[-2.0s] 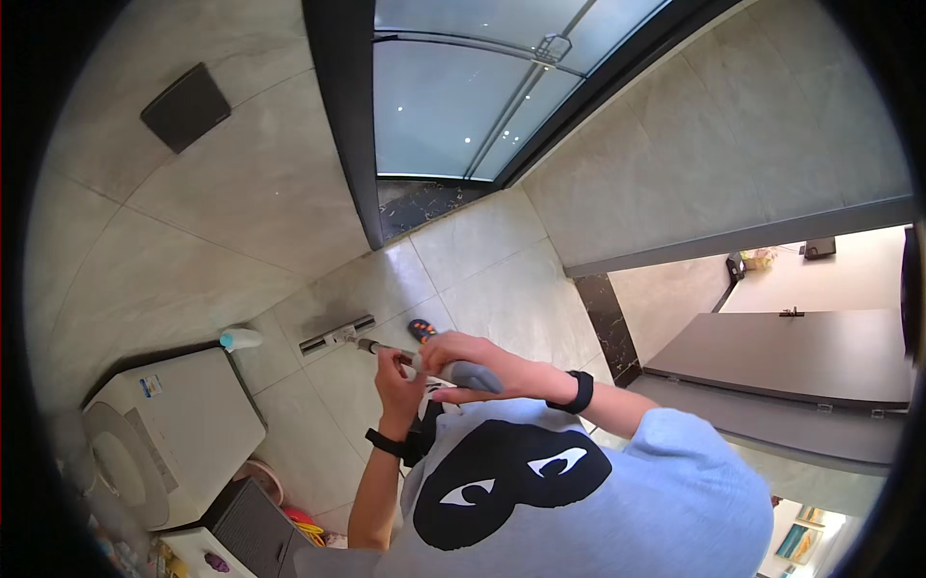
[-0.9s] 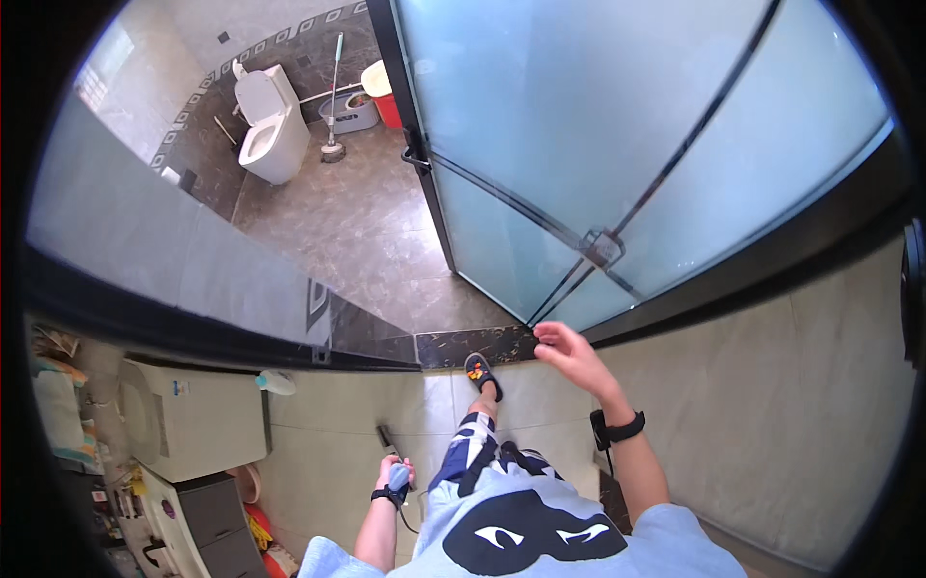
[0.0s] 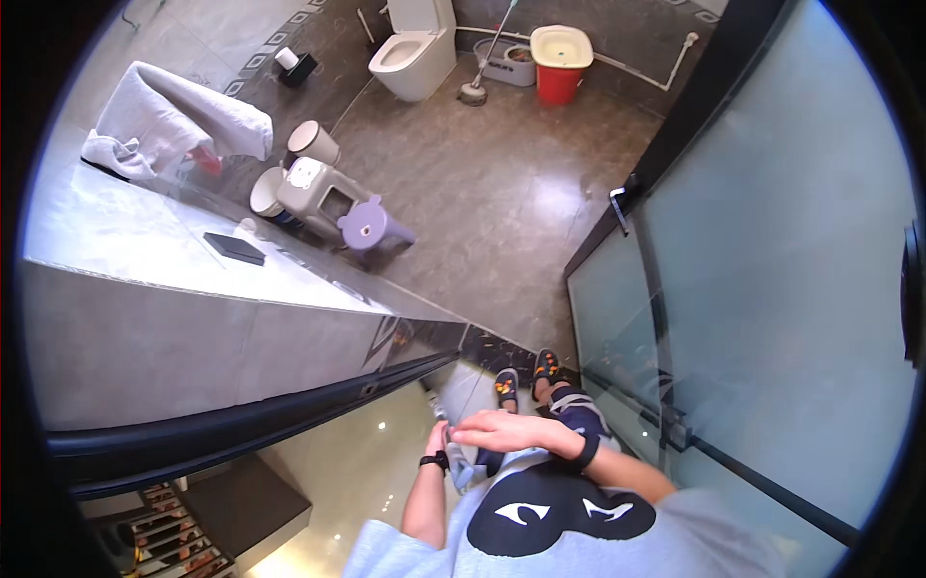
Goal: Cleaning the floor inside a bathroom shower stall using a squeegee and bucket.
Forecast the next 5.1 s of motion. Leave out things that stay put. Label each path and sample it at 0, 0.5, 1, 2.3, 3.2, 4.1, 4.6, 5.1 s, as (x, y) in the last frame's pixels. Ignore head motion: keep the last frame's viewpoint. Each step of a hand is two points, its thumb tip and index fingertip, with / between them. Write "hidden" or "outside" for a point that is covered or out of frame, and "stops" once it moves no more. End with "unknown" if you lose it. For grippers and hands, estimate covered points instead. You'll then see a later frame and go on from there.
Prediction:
sponge mop with gray handle: (447, 433) (465, 441) (511, 425) (549, 192) (649, 61) (646, 48) (660, 70) (653, 92)
left hand: (447, 421)/(450, 427) (461, 422)/(463, 430) (494, 412)/(497, 421) (530, 228)/(536, 223) (592, 119)/(587, 123) (560, 94)/(555, 95) (549, 101)/(545, 105) (624, 105)/(642, 112)
right hand: (459, 440)/(459, 439) (423, 510)/(461, 506) (497, 457)/(522, 475) (586, 121)/(583, 114) (640, 48)/(646, 52) (640, 34)/(646, 36) (656, 54)/(656, 63) (657, 48)/(662, 61)

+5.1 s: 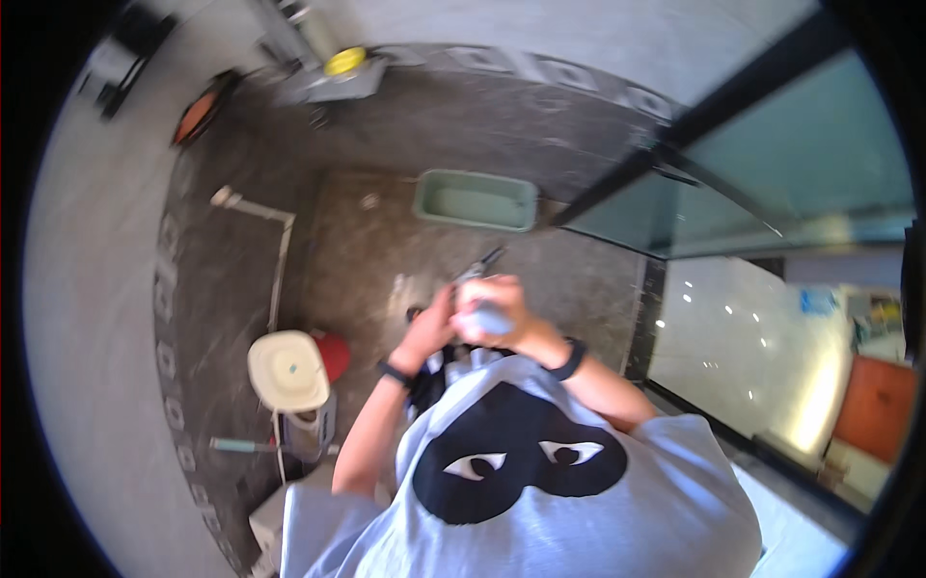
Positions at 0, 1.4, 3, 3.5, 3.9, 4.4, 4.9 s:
sponge mop with gray handle: (475, 298) (403, 178) (320, 252) (318, 266) (329, 261) (329, 241) (334, 231)
green rectangular bucket: (476, 199) (476, 199) (359, 210) (303, 232) (299, 231) (294, 217) (294, 217)
left hand: (460, 322)/(454, 290) (450, 229)/(465, 207) (349, 255)/(350, 251) (336, 272)/(325, 264) (352, 270)/(335, 259) (351, 252)/(341, 244) (350, 243)/(350, 237)
right hand: (459, 335)/(465, 312) (206, 312)/(342, 236) (281, 299)/(284, 289) (311, 302)/(309, 291) (335, 290)/(335, 281) (328, 264)/(334, 256) (325, 243)/(331, 244)

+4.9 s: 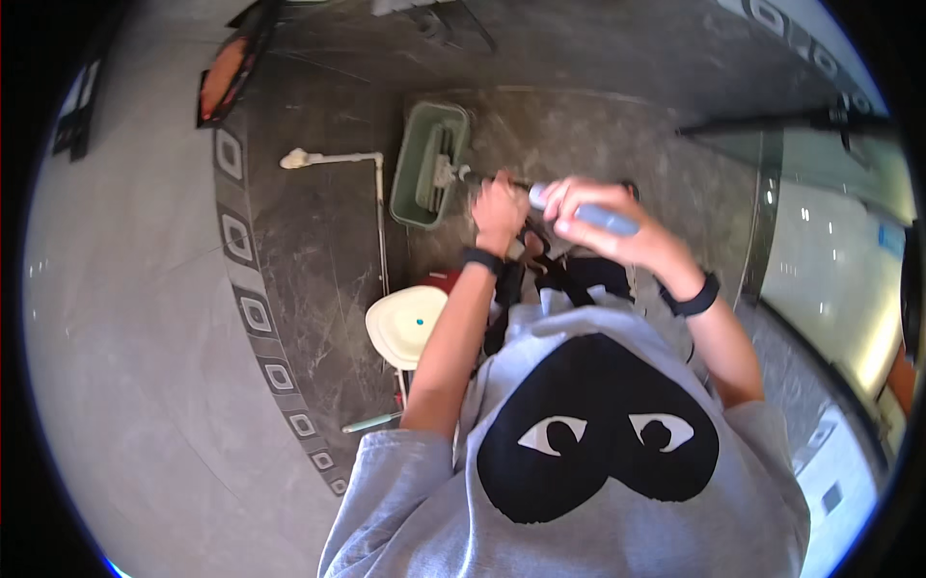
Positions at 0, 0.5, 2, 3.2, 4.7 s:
sponge mop with gray handle: (514, 186) (501, 219) (493, 213) (501, 202) (500, 186)
left hand: (513, 189)/(505, 179) (353, 178)/(346, 168) (304, 157)/(286, 161) (292, 148)/(293, 168) (522, 191)/(499, 157)
right hand: (560, 228)/(570, 229) (589, 293)/(583, 277) (615, 266)/(587, 260) (623, 236)/(596, 236) (715, 242)/(720, 227)

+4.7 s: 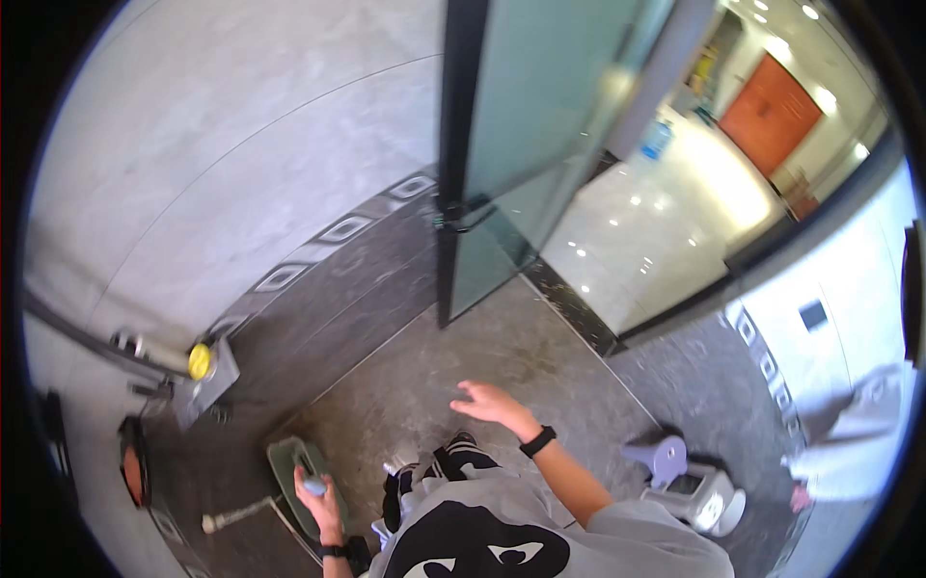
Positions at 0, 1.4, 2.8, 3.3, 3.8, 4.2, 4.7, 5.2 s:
sponge mop with gray handle: (313, 487) (301, 510) (332, 469) (348, 455) (344, 466) (326, 474) (320, 475) (313, 475)
green rectangular bucket: (298, 474) (298, 474) (288, 484) (286, 492) (281, 503) (276, 502) (276, 502) (278, 495)
left hand: (326, 482)/(299, 471) (319, 504)/(313, 498) (356, 464)/(334, 461) (367, 450)/(355, 448) (366, 456)/(353, 454) (367, 464)/(345, 464) (363, 475)/(350, 468) (352, 483)/(344, 478)
right hand: (446, 411)/(454, 391) (298, 536)/(302, 531) (364, 470)/(349, 464) (386, 447)/(364, 441) (383, 459)/(361, 452) (383, 452)/(362, 443) (373, 455)/(355, 446) (362, 458)/(344, 449)

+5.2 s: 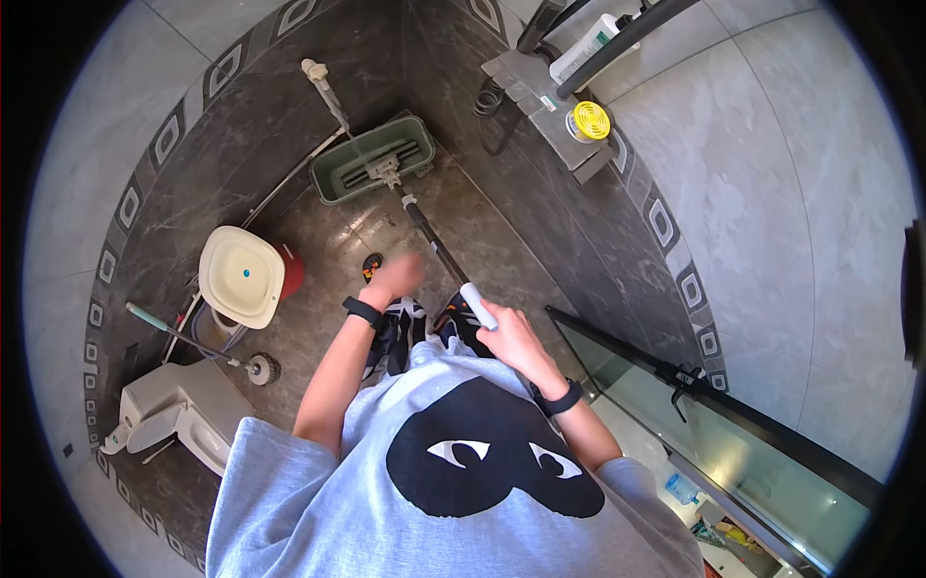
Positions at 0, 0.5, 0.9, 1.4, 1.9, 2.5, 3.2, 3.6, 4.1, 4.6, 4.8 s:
sponge mop with gray handle: (441, 253) (432, 239) (432, 226) (423, 190) (424, 185) (417, 166) (387, 110) (385, 115) (405, 121) stops
left hand: (419, 277)/(420, 261) (433, 290)/(435, 264) (426, 277)/(423, 259) (359, 201)/(347, 187) (321, 83)/(309, 64) (328, 72)/(318, 66) (327, 79)/(326, 71) (325, 79)/(320, 72) stops
right hand: (482, 329)/(483, 298) (466, 310)/(468, 279) (466, 293)/(465, 279) (482, 242)/(477, 239) (494, 236)/(489, 236) (496, 241)/(475, 235) (438, 117)/(421, 147) (415, 150)/(407, 182) (436, 169)/(436, 185) (458, 166)/(459, 183) (467, 167)/(464, 184)

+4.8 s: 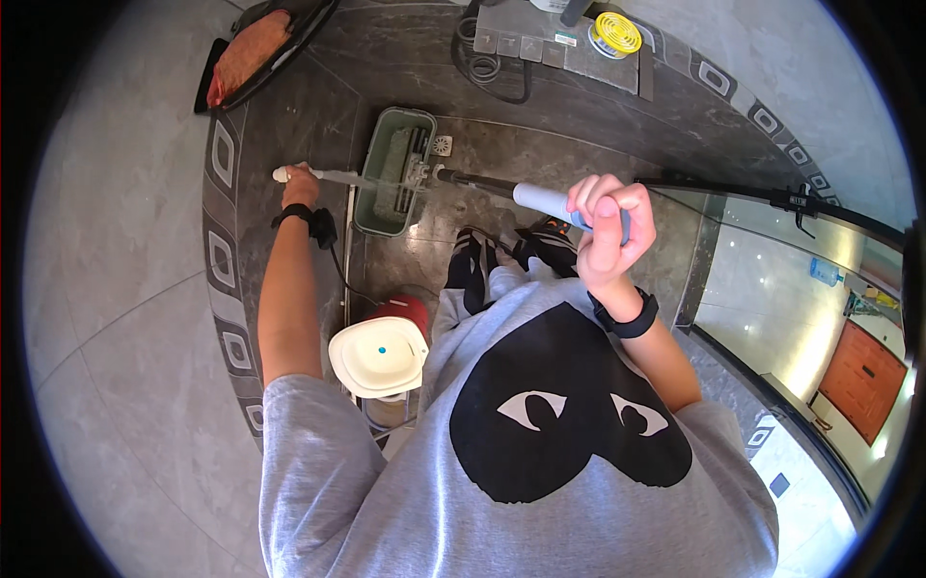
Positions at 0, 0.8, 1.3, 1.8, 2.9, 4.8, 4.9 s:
sponge mop with gray handle: (486, 185) (481, 186) (473, 188) (480, 205) (532, 222) (563, 240) (563, 239)
green rectangular bucket: (395, 171) (395, 171) (395, 171) (395, 171) (417, 184) (442, 185) (442, 185)
left hand: (304, 164)/(293, 172) (306, 175)/(298, 168) (311, 167)/(297, 173) (312, 166)/(299, 171) (308, 197)/(295, 194) (533, 215)/(535, 219) (533, 215)/(536, 219)
right hand: (600, 202)/(604, 216) (624, 210)/(625, 221) (621, 208)/(619, 221) (653, 245)/(649, 265) (655, 243)/(654, 261) (677, 300)/(678, 305) (675, 298)/(676, 303)

